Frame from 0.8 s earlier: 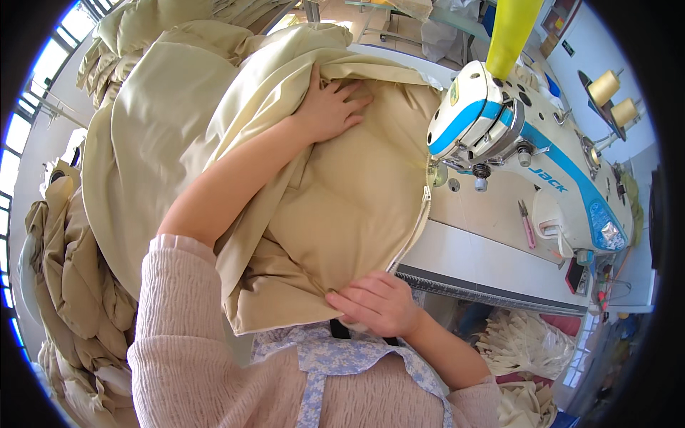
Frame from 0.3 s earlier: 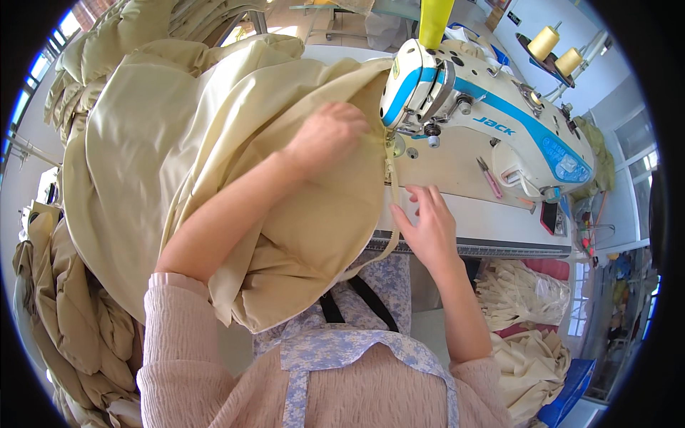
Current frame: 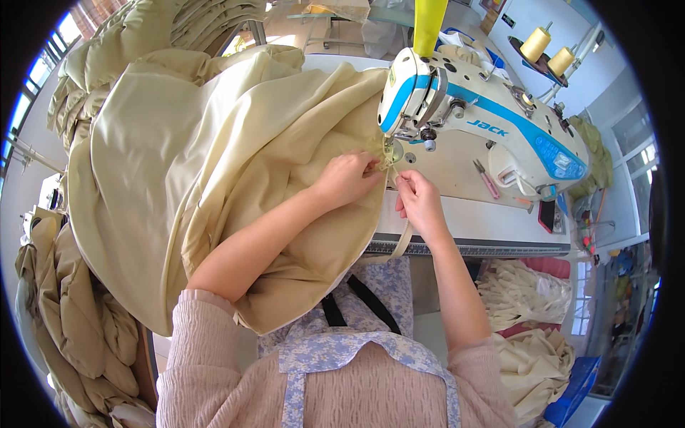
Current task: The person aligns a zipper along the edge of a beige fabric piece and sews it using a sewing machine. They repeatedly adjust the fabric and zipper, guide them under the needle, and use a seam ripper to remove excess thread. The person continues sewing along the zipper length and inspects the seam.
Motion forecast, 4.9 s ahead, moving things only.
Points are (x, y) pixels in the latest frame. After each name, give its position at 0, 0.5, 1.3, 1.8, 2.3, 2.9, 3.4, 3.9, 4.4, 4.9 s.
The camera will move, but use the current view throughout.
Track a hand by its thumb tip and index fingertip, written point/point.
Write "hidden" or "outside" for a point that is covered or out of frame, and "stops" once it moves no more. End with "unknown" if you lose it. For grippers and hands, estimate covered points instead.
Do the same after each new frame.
beige padded fabric piece: (236, 182) (236, 175) (237, 176) (239, 176) (238, 170) (238, 179) (226, 194) (216, 226) (241, 176) (255, 181)
beige zipper: (407, 219) (384, 191) (382, 178) (381, 177) (383, 169) (382, 175) (389, 209) (389, 209) (389, 209) (391, 239)
left hand: (375, 177)/(374, 167) (373, 164)/(368, 162) (372, 153)/(371, 150) (372, 135)/(369, 126) (369, 165)/(364, 165) (377, 133)/(371, 127) (138, 294)/(149, 316) (20, 170)/(23, 163) (350, 198)/(358, 167) (364, 225)/(388, 205)
right hand: (395, 180)/(396, 181) (378, 194)/(385, 176) (378, 201)/(381, 184) (379, 200)/(383, 180) (376, 199)/(381, 180) (376, 208)/(383, 184) (305, 303)/(288, 293) (334, 319)/(326, 310) (337, 319)/(336, 311) (386, 274)/(379, 272)

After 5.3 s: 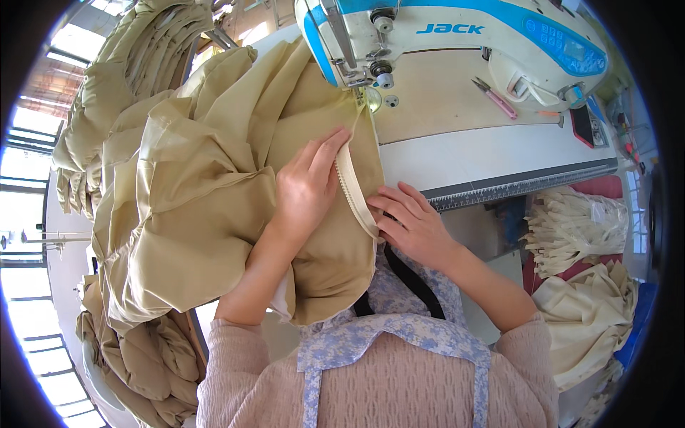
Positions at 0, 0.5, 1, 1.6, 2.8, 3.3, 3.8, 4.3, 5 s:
beige padded fabric piece: (236, 177) (242, 170) (242, 169) (239, 145) (242, 144) (215, 145) (229, 182) (233, 184) (236, 182)
beige zipper: (352, 190) (380, 187) (388, 179) (377, 171) (385, 177) (390, 170) (390, 170) (390, 170) (376, 196)
left hand: (331, 156)/(345, 134) (368, 168)/(370, 160) (373, 172)/(369, 162) (362, 150)/(370, 131) (361, 160)/(365, 147) (338, 136)/(339, 124) (354, 284)/(355, 258) (333, 200)/(332, 171) (354, 174)/(361, 155)
right hand: (388, 226)/(375, 214) (390, 240)/(380, 236) (391, 242)/(378, 235) (384, 218)/(373, 207) (387, 208)/(381, 199) (377, 180)/(368, 134) (355, 296)/(352, 292) (379, 288)/(383, 282) (397, 234)/(386, 217)

